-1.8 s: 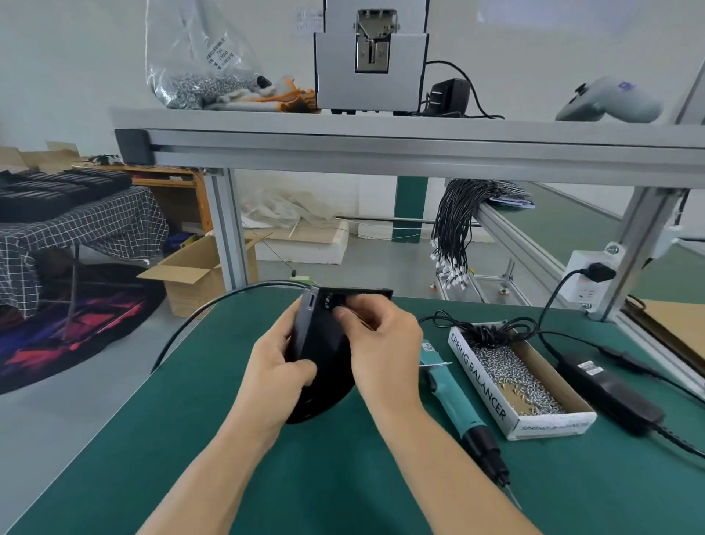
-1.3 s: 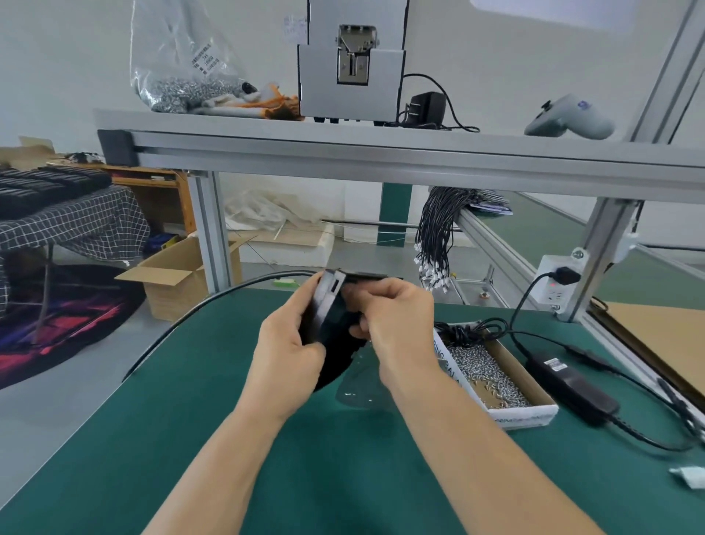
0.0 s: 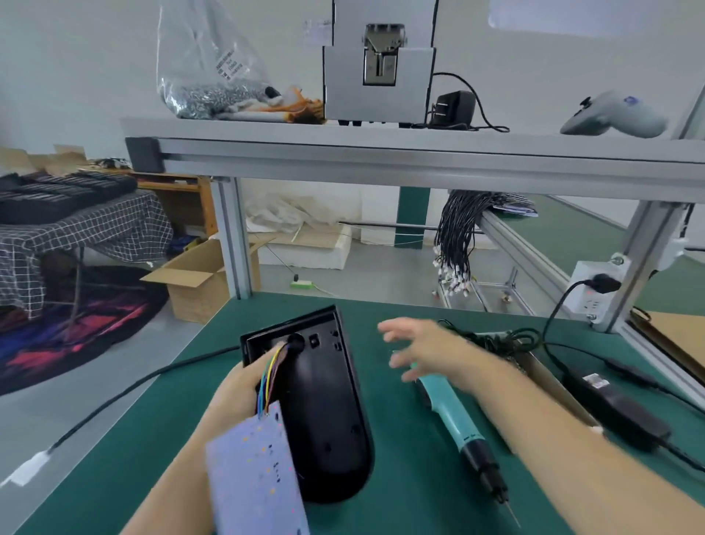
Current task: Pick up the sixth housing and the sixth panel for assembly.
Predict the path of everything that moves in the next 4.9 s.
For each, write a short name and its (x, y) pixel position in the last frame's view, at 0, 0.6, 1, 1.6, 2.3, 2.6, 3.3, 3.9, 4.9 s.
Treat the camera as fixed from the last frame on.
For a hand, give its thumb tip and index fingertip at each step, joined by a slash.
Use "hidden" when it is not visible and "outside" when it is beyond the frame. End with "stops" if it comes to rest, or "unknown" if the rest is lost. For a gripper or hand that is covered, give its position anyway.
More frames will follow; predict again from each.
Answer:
black plastic housing: (317, 406) (332, 408) (341, 409) (337, 427) (311, 412) (325, 392) (346, 404) (339, 409) (331, 430)
white LED panel with black cable: (256, 477) (270, 477) (278, 477) (262, 500) (316, 327) (353, 430) (342, 400) (339, 409) (333, 428)
right hand: (389, 358)/(372, 327) (497, 302)/(500, 296) (521, 400)/(488, 359) (361, 367)/(375, 393) (392, 350)/(380, 344) (355, 387)/(349, 394) (370, 373)/(369, 376) (364, 381)/(392, 369) (351, 364)/(345, 371)

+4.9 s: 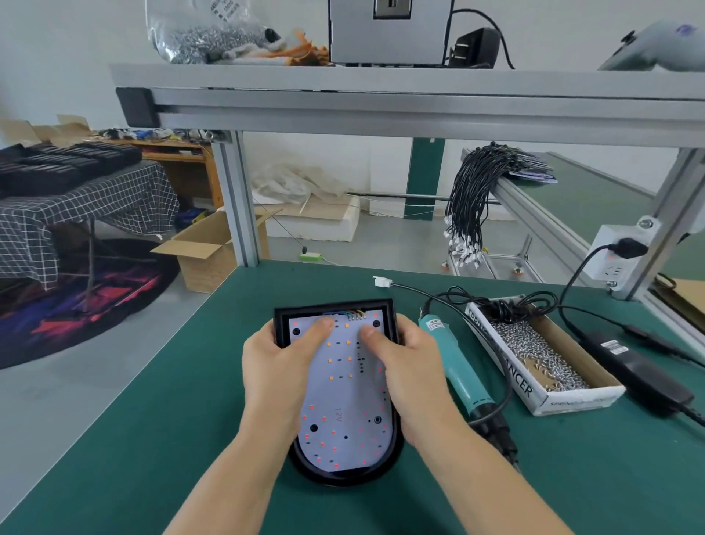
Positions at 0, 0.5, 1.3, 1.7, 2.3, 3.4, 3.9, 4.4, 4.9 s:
black plastic housing: (340, 392) (350, 384) (319, 380) (330, 396) (319, 406) (317, 415) (347, 412) (354, 413) (339, 414)
white LED panel with black cable: (343, 389) (349, 383) (328, 380) (335, 405) (328, 416) (326, 427) (356, 415) (359, 421) (345, 430)
left hand: (332, 318)/(326, 321) (319, 323)/(325, 319) (319, 345)/(316, 313) (324, 374)/(335, 337) (314, 370)/(334, 343) (299, 377)/(330, 347) (322, 367)/(345, 327) (349, 367)/(366, 317) (337, 375)/(363, 341)
right hand: (361, 327)/(354, 333) (375, 324)/(364, 327) (373, 347)/(354, 311) (339, 331)/(331, 361) (362, 347)/(360, 334) (342, 315)/(338, 320) (341, 276)/(381, 315) (348, 262)/(376, 310) (351, 268)/(382, 312)

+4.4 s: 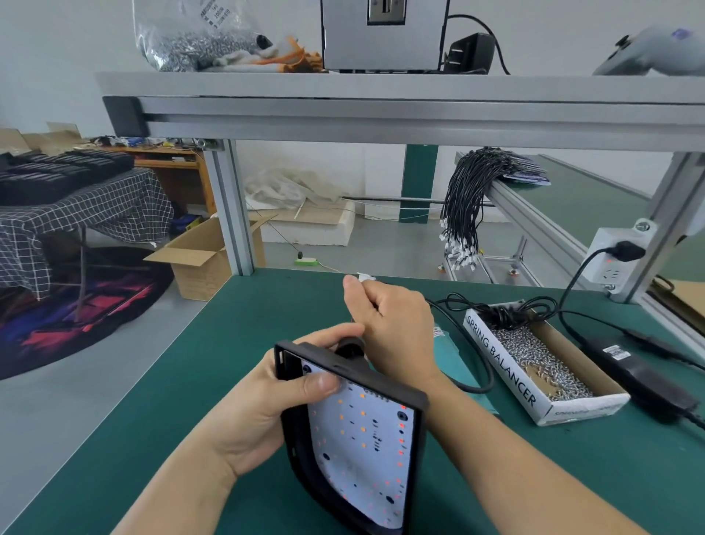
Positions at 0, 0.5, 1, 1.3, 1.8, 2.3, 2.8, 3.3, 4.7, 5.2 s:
black plastic housing: (355, 436) (339, 438) (336, 437) (340, 437) (339, 441) (340, 440) (347, 443) (353, 445) (299, 418) (299, 412)
white LED panel with black cable: (360, 443) (346, 454) (347, 456) (350, 451) (350, 457) (350, 457) (347, 462) (351, 462) hidden hidden
left hand: (349, 388)/(365, 330) (337, 397)/(362, 356) (328, 401)/(333, 354) (336, 403)/(317, 376) (331, 412)/(313, 386) (334, 412)/(319, 386) (344, 411)/(326, 385) (351, 414)/(334, 389) (281, 346)/(304, 345) unknown
right hand: (345, 273)/(376, 322) (349, 279)/(381, 323) (344, 330)/(328, 376) (357, 340)/(334, 366) (360, 366)/(333, 369) (365, 381)/(349, 389) (358, 370)/(329, 365) (360, 373)/(338, 377) (306, 311)/(305, 334) (299, 301)/(305, 316)

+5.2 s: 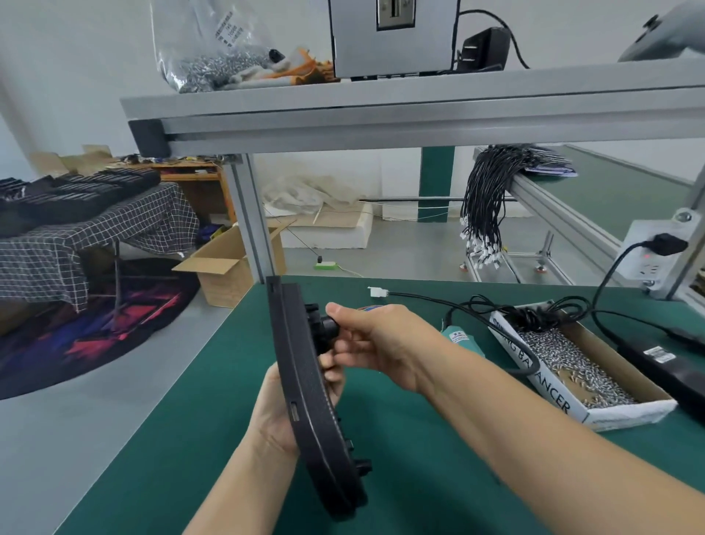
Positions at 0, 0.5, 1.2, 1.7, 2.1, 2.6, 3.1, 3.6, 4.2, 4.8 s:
black plastic housing: (326, 424) (321, 417) (335, 415) (340, 408) (344, 402) (346, 408) (336, 411) (365, 412) (370, 436) (364, 446)
white LED panel with black cable: hidden hidden (342, 443) (349, 424) (346, 413) (354, 416) (348, 412) (365, 417) (373, 437) (364, 444)
right hand: (319, 309)/(325, 325) (316, 322)/(321, 341) (344, 371)/(323, 359) (355, 346)/(341, 340) (341, 385)/(342, 332) (344, 369)/(336, 333) (397, 311)/(376, 362) (357, 307)/(359, 330) (386, 379)/(385, 387) (499, 366)/(535, 383)

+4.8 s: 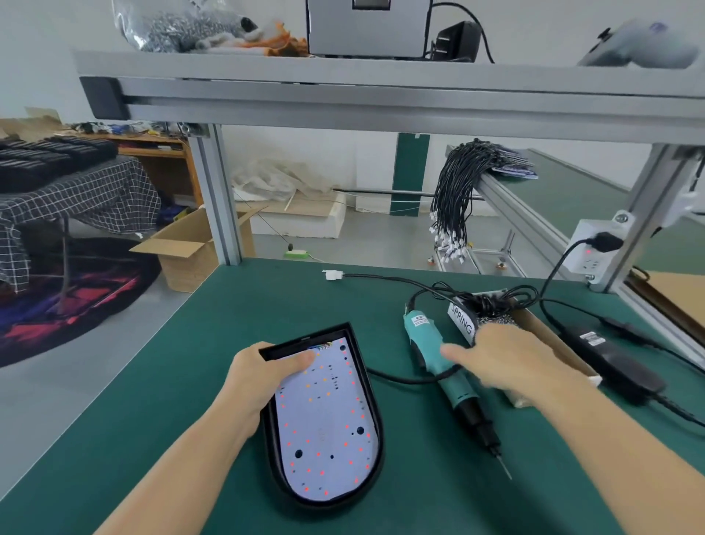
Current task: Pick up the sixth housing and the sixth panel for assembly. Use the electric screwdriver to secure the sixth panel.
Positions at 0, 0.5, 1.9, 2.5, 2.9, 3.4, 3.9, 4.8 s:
black plastic housing: (323, 416) (340, 391) (417, 403) stops
white LED panel with black cable: (325, 420) (345, 395) (396, 415) stops
teal electric screwdriver: (449, 377) (450, 376) (615, 252) (637, 259) (663, 261) (684, 269) outside (604, 250)
small silver screw: hidden hidden hidden hidden hidden hidden (523, 326) (417, 340)
left hand: (314, 357)/(293, 360) (335, 333)/(324, 335) (490, 310)/(495, 314) (523, 356)/(514, 365) (526, 354)/(521, 365) (524, 360)/(518, 364) (525, 319)/(528, 313) (413, 354)/(420, 338)
right hand: (455, 346)/(485, 361) (426, 358)/(456, 358) (563, 240)/(583, 237) (583, 265)/(603, 247) (604, 277)/(616, 253) (608, 274)/(641, 255) (638, 278)/(668, 259) (522, 226)/(568, 226)

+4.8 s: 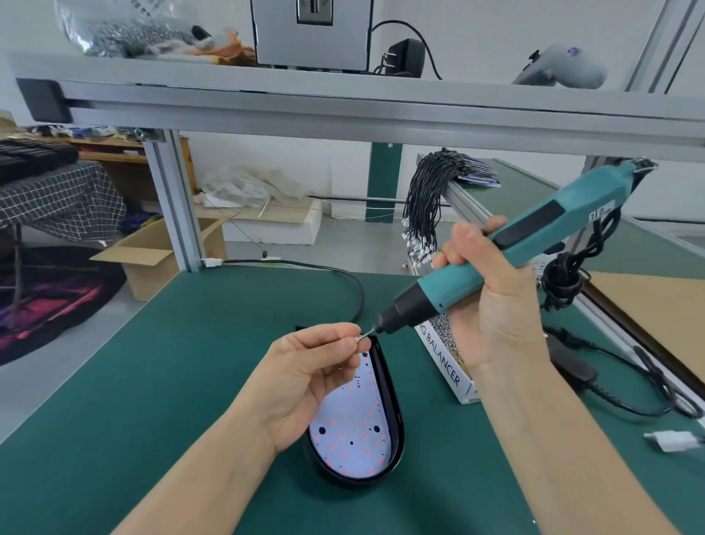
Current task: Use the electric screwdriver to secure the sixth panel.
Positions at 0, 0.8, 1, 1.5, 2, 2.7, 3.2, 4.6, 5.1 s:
black plastic housing: (352, 410) (352, 410) (352, 410) (352, 410) (352, 410) (349, 406) (350, 407) (347, 406) (359, 386)
teal electric screwdriver: (509, 248) (506, 246) (500, 250) (496, 271) (496, 272) (472, 281) (456, 287) (452, 275) (573, 256)
small silver screw: (359, 339) (361, 342) (361, 343) (358, 335) (357, 329) (370, 356) (370, 363) (366, 358) hidden
left hand: (355, 352)/(362, 336) (355, 356)/(364, 341) (357, 356)/(362, 344) (352, 344)/(360, 334) (357, 342)/(362, 318) (341, 368)/(314, 356) (325, 381)/(319, 376) (326, 381)/(317, 377) (360, 315)/(345, 287)
right hand: (448, 228)/(486, 228) (438, 232)/(482, 237) (428, 241)/(475, 243) (439, 253)/(477, 257) (449, 246)/(482, 256) (413, 277)/(442, 277) (404, 286)/(434, 284) (412, 269)/(431, 266) (535, 221)/(545, 232)

